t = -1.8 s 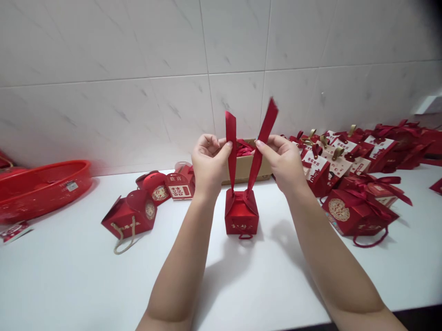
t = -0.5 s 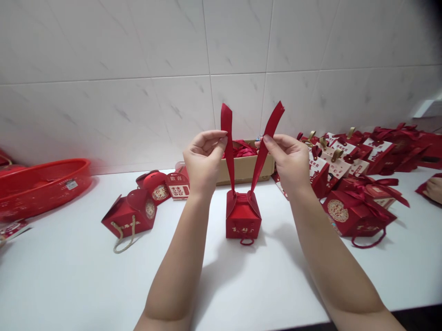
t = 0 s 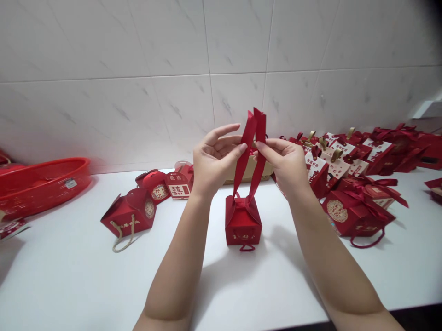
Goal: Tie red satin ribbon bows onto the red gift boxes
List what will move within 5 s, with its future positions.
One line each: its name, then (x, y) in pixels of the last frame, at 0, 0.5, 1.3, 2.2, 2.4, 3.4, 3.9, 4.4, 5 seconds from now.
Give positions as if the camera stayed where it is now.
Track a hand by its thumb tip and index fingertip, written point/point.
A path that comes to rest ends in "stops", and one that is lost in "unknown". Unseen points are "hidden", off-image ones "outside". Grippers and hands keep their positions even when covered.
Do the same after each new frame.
red satin ribbon: (249, 161) (253, 160) (249, 161) (244, 172) (244, 167) (243, 191) (242, 196) (241, 201) (241, 205)
left hand: (251, 146)/(240, 129) (255, 154)/(238, 131) (247, 160)/(248, 170) (250, 153)/(234, 177) (250, 149)/(229, 171) (214, 201)/(209, 183) (204, 203)/(203, 197) (200, 201)/(199, 200) (206, 203)/(202, 209)
right hand: (258, 144)/(255, 144) (249, 160)/(245, 156) (253, 157)/(244, 159) (254, 169)/(256, 178) (249, 160)/(246, 168) (282, 192)/(281, 193) (281, 192)/(281, 194) (277, 196)/(278, 198) (272, 199)/(272, 203)

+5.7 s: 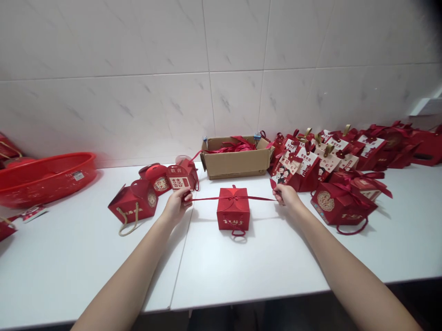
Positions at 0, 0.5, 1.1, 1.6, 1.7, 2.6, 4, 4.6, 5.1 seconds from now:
red hexagonal gift box: (233, 211) (231, 209) (241, 213) (241, 215) (242, 217) (242, 218) (236, 224) stops
red satin ribbon: (233, 198) (232, 196) (241, 201) (245, 196) (246, 195) (240, 198) (239, 203) (236, 197) (232, 201)
right hand: (271, 185)/(269, 191) (267, 187)/(272, 175) (251, 196)/(261, 206) (254, 194)/(247, 189) (252, 194)/(245, 188) (242, 192)/(238, 193) (234, 202)/(243, 200) (236, 198)/(235, 187) (236, 205)/(234, 203)

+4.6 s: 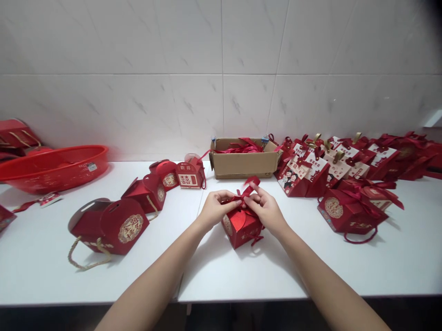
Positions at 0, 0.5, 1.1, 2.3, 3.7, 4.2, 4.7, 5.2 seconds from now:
red hexagonal gift box: (242, 225) (244, 225) (245, 232) (241, 232) (241, 236) (241, 234) (243, 236) (243, 240)
red satin ribbon: (244, 197) (241, 200) (240, 205) (249, 214) (250, 225) (249, 219) (252, 220) (253, 221)
left hand: (242, 203)/(239, 202) (241, 203)/(239, 203) (238, 202)/(241, 199) (242, 211)/(243, 210) (240, 210)/(240, 211) (243, 206)/(237, 215) (250, 213)/(229, 215) (252, 223)/(230, 218)
right hand: (246, 197)/(244, 186) (246, 204)/(243, 202) (242, 207)/(242, 218) (251, 205)/(255, 206) (260, 221)/(242, 223) (256, 210)/(251, 208) (257, 207)/(255, 205) (258, 206)/(257, 204)

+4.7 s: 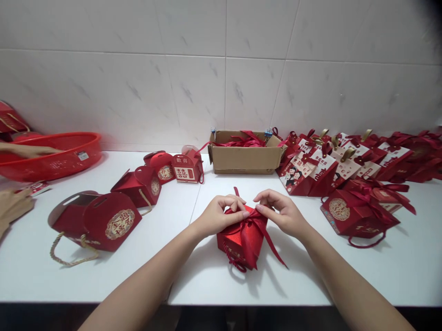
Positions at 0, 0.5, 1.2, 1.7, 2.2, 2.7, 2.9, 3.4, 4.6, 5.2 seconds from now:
left hand: (249, 214)/(226, 215) (251, 225)/(227, 219) (248, 214)/(223, 213) (246, 203)/(236, 211) (252, 213)/(235, 217) (253, 216)/(230, 214) (252, 213)/(232, 214) (239, 196)/(244, 206) (238, 194)/(236, 212) (231, 187)/(243, 201)
right hand: (258, 207)/(255, 205) (259, 206)/(257, 204) (256, 203)/(257, 201) (259, 200)/(258, 196) (260, 199)/(261, 195) (262, 200)/(264, 193) (261, 201)/(262, 196) (271, 211)/(252, 197) (244, 219)/(246, 222) (243, 262)/(251, 211)

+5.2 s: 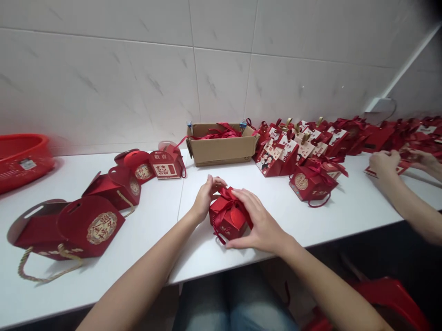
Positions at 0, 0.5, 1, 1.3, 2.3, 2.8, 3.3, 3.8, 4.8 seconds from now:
red hexagonal gift box: (229, 217) (279, 188) (280, 178) stops
red satin ribbon: (229, 204) (280, 175) (285, 168) stops
red hexagonal gift box with bow: (312, 182) (312, 182) (312, 182) (319, 182) (307, 174) stops
red square gift box with cream label: (167, 164) (167, 164) (167, 164) (167, 164) (167, 164) (167, 164) (165, 165) (162, 165) (217, 185)
left hand: (213, 175)/(225, 187) (226, 189)/(229, 197) (226, 190)/(227, 201) (230, 195)/(227, 204) (230, 196)/(225, 206) (228, 198)/(225, 206) (178, 177)/(160, 171) (177, 171)/(149, 169) (153, 156)/(169, 152)
right hand: (230, 234)/(232, 193) (278, 194)/(285, 175) (282, 183)/(307, 164) (308, 192)/(347, 176) (292, 190)/(299, 196) (274, 207)/(279, 209) (215, 199)/(213, 188) (224, 189)/(222, 186) (231, 182)/(231, 172)

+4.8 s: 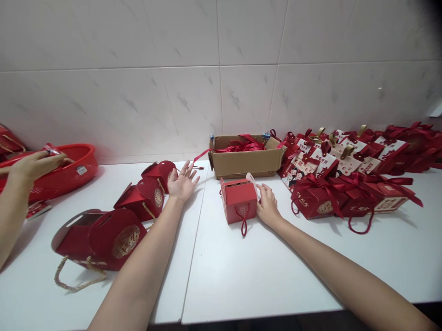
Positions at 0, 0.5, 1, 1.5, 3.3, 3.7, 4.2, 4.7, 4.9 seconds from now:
red square gift box with cream label: (240, 200) (240, 200) (240, 200) (240, 200) (239, 201) (232, 203) stops
red satin ribbon: (202, 154) (202, 154) (201, 155) (200, 119) hidden (294, 220) (289, 222) stops
left hand: (178, 167)/(193, 163) (173, 154)/(192, 151) (193, 167)/(196, 160) (174, 129)/(191, 103) (226, 195)/(233, 189) (220, 193)/(232, 191) (237, 192)/(244, 185) (237, 195)/(246, 183) (238, 195)/(246, 182)
right hand: (256, 197)/(255, 185) (256, 196)/(257, 185) (256, 197)/(257, 185) (270, 155)/(268, 142) unknown

